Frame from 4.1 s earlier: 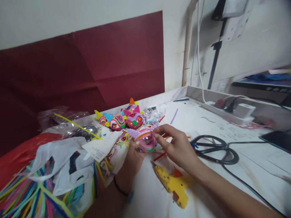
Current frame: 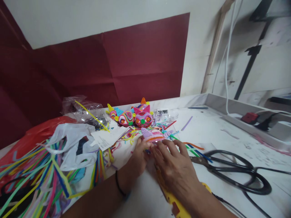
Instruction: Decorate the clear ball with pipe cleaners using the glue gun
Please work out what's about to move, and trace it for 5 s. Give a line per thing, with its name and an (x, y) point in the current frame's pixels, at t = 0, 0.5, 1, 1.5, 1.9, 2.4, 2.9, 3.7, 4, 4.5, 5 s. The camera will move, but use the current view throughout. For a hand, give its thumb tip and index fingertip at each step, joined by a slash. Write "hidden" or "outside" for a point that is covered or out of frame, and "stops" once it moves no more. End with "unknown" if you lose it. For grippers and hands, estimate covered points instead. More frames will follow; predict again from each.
pink pipe-cleaner-decorated clear ball: (153, 139) (153, 141) (154, 142) (155, 143) (154, 144) (155, 143) (152, 140) (141, 132) (143, 133) (147, 135) (147, 135)
long red pipe cleaner: (170, 125) (170, 125) (170, 125) (170, 125) (170, 125) (170, 125) (170, 125) hidden hidden (183, 129) hidden
left hand: (152, 141)/(152, 135) (147, 139)/(150, 132) (147, 141)/(152, 131) (147, 143)/(150, 134) (147, 141)/(155, 134) (147, 141)/(151, 138) (142, 138)/(147, 134) (133, 133)/(134, 130) (136, 134)/(137, 130) (140, 136)/(140, 130) (140, 136)/(139, 133)
right hand: (156, 151)/(151, 146) (166, 136)/(166, 137) (162, 139)/(168, 140) (161, 140)/(169, 142) (162, 141)/(171, 139) (164, 141)/(172, 139) (170, 135)/(172, 135) (169, 128)/(166, 130) (171, 128)/(170, 130) (193, 131)/(187, 132) (166, 128)/(165, 128)

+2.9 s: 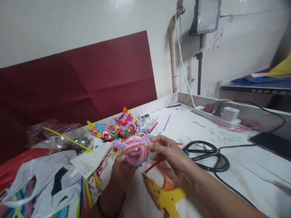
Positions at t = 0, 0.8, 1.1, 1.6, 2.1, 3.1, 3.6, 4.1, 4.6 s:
pink pipe-cleaner-decorated clear ball: (135, 152) (126, 145) (127, 146) (131, 148) (131, 148) (132, 148) (132, 150) (130, 147) (132, 147)
long red pipe cleaner: (153, 128) hidden hidden (165, 131) hidden hidden (175, 135) stops
left hand: (127, 153)/(130, 147) (118, 149)/(119, 146) (120, 150)/(121, 145) (123, 151)/(124, 144) (124, 151)/(123, 147) (126, 151)/(126, 147) (124, 152)/(127, 147) (123, 149)/(127, 141) (125, 148)/(132, 141)
right hand: (148, 144)/(153, 141) (154, 132)/(151, 134) (155, 132)/(155, 134) (173, 131)/(169, 132) (151, 133)/(150, 133) (158, 135)/(156, 138) (151, 141)/(149, 140) (141, 138)/(141, 130) (141, 144)/(140, 142)

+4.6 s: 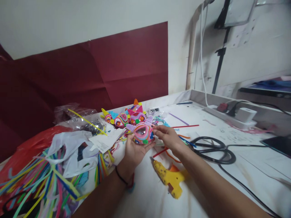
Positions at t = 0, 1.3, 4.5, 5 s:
right hand: (152, 130)/(150, 129) (150, 136)/(146, 134) (167, 133)/(166, 132) (169, 137)/(167, 136)

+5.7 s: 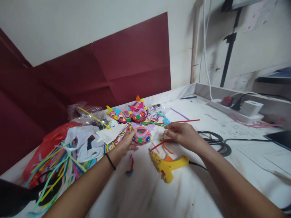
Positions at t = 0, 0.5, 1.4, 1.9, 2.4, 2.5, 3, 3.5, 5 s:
yellow glue gun: (165, 167) (165, 167) (164, 168) (162, 167) (160, 163) (159, 161) (154, 156) (153, 154) (152, 154)
left hand: (138, 129)/(136, 133) (135, 133)/(134, 130) (144, 146)/(144, 129) (145, 146)/(144, 129) (144, 142)/(142, 127) (143, 142)/(141, 127) (142, 140)/(140, 127) (142, 140)/(138, 126) (136, 137)/(140, 127)
right hand: (165, 131)/(164, 132) (162, 135)/(161, 134) (173, 167)/(164, 163) (165, 170)/(163, 164) (172, 166)/(160, 160) (169, 163)/(159, 158) (159, 159)/(152, 152) (157, 155)/(152, 150) (159, 154)/(152, 150)

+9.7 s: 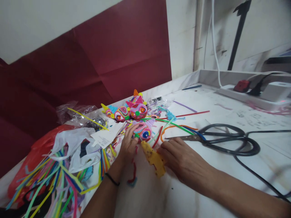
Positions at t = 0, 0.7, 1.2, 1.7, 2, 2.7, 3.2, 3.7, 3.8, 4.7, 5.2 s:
yellow glue gun: (155, 159) (165, 168) (168, 170) stops
left hand: (136, 138)/(139, 126) (137, 137)/(139, 126) (139, 139)/(141, 127) (140, 138)/(142, 127) (140, 139)/(142, 126) (142, 140)/(137, 125) (142, 139)/(135, 126) (142, 139)/(134, 126) (142, 139)/(134, 126) (138, 137)/(128, 126) (140, 135)/(130, 126)
right hand: (161, 158)/(158, 155) (175, 165)/(167, 168) (180, 168)/(162, 160) (156, 131)/(150, 131) (143, 135)/(141, 133) (146, 135)/(142, 134) (147, 133)/(142, 120) (147, 133)/(138, 124) stops

